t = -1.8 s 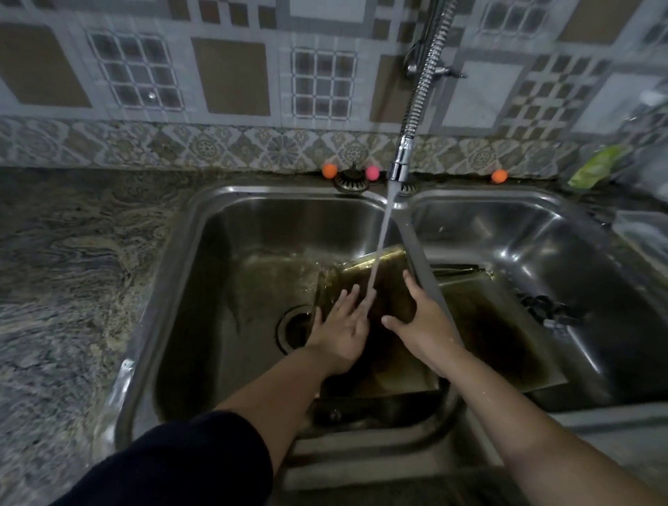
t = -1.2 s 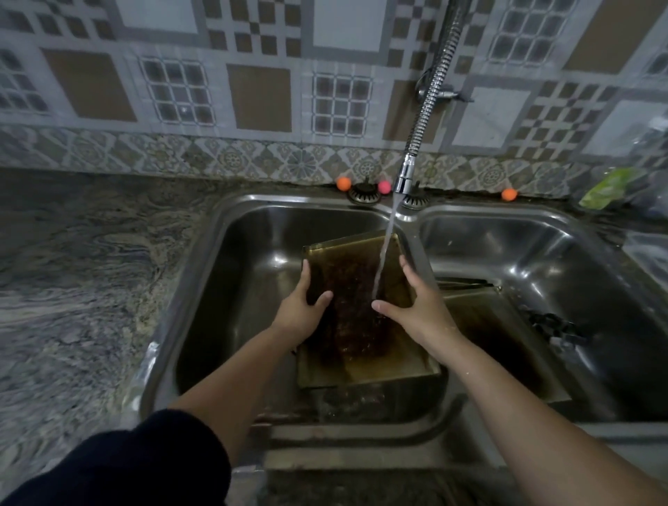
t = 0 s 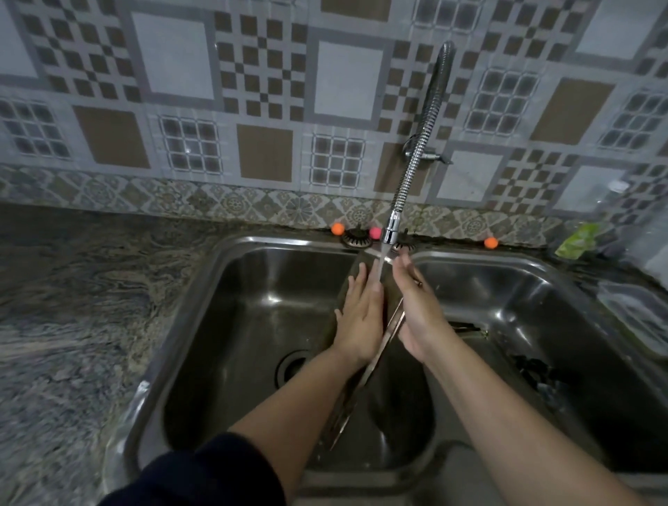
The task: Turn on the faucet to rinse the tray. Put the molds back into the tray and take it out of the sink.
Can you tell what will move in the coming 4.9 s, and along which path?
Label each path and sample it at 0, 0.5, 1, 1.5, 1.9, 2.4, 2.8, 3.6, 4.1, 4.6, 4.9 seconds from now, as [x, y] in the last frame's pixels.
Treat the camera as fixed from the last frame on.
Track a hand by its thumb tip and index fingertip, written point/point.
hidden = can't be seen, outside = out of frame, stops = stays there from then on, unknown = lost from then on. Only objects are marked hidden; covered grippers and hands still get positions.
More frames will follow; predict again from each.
stained metal baking tray: [374, 339] [393, 297] [463, 216] [522, 295] [502, 380] [485, 397] [475, 376] stops
flexible chrome faucet spout: [416, 151] [416, 151] [416, 151] [416, 151] [416, 151] [416, 151] [416, 151] [444, 113] [438, 121] [436, 181] [436, 181]
chrome faucet lever: [443, 160] [443, 160] [443, 160] [443, 160] [443, 160] [443, 160] [443, 160] [449, 156] [443, 142] [441, 150] [441, 150]
left hand: [378, 281]/[380, 257] [360, 332]/[354, 311] [414, 285]/[445, 229] [514, 306]/[499, 269] [448, 364]/[418, 325] [450, 363]/[418, 326] [461, 267]/[463, 228] [425, 179]/[430, 134] [414, 195]/[414, 152] [466, 243]/[483, 187] [539, 339]/[531, 309]
right hand: [392, 263]/[392, 247] [434, 238]/[444, 226] [534, 162]/[543, 158] [543, 292]/[559, 271] [520, 378]/[541, 347] [507, 397]/[522, 374] [494, 322]/[493, 304] [449, 157]/[448, 146] [446, 140]/[448, 125] [514, 239]/[510, 213] [568, 341]/[558, 317]

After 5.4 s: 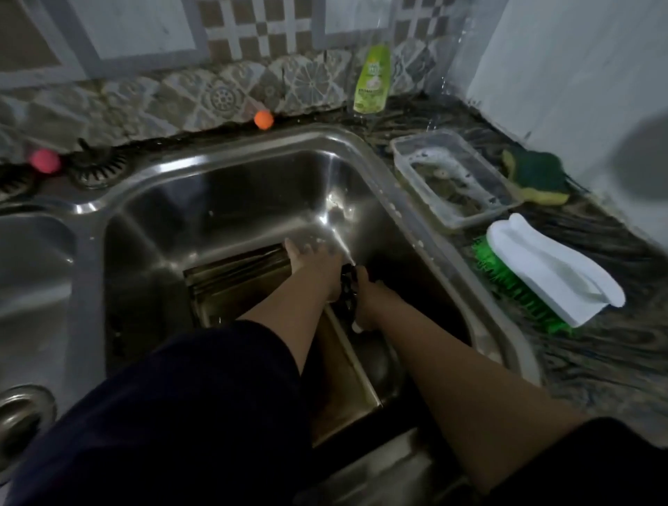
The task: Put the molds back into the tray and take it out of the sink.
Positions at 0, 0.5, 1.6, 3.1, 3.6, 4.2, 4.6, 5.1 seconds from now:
stained metal baking tray: [324, 370] [324, 370] [324, 370] [271, 322] [269, 280] [231, 195] [191, 122] [228, 27]
stack of metal baking trays: [238, 271] [238, 271] [238, 271] [266, 306] [265, 249] [237, 143] [212, 68] [217, 6]
bunch of metal cookie molds: [348, 289] [353, 260] [277, 341] [264, 293] [249, 247] [190, 127] [138, 51] outside
left hand: [333, 290]/[336, 250] [345, 251]/[347, 231] [244, 329]/[204, 302] [255, 289]/[177, 271] [248, 253]/[138, 207] [213, 163]/outside [196, 107]/outside unknown
right hand: [355, 329]/[359, 262] [346, 276]/[350, 239] [303, 342]/[286, 296] [269, 285]/[304, 218] [266, 233]/[290, 117] [236, 128]/outside unknown

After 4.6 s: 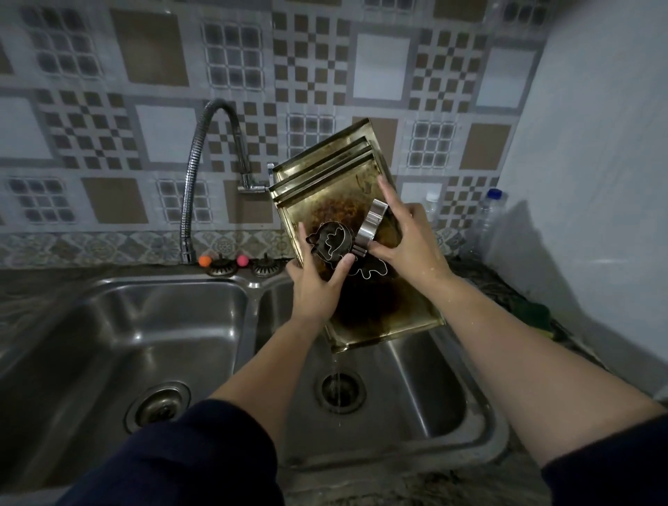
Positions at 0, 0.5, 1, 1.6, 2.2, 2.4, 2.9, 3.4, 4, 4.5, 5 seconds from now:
stained metal baking tray: [357, 256] [375, 243] [330, 258] [262, 381] outside outside outside outside outside outside outside
stack of metal baking trays: [353, 240] [367, 226] [327, 239] [272, 361] outside outside outside outside outside outside outside
bunch of metal cookie molds: [352, 242] [370, 233] [327, 245] [283, 340] outside outside outside outside outside outside outside
left hand: [355, 252]/[300, 217] [371, 240]/[312, 199] [329, 255]/[269, 203] [272, 337]/[243, 275] outside/[27, 494] outside outside outside outside outside outside
right hand: [364, 241]/[383, 171] [377, 235]/[413, 165] [338, 248]/[380, 180] [300, 336]/[362, 283] outside/[212, 426] outside/[92, 426] outside outside outside/[36, 293] outside/[22, 276] outside/[20, 300]

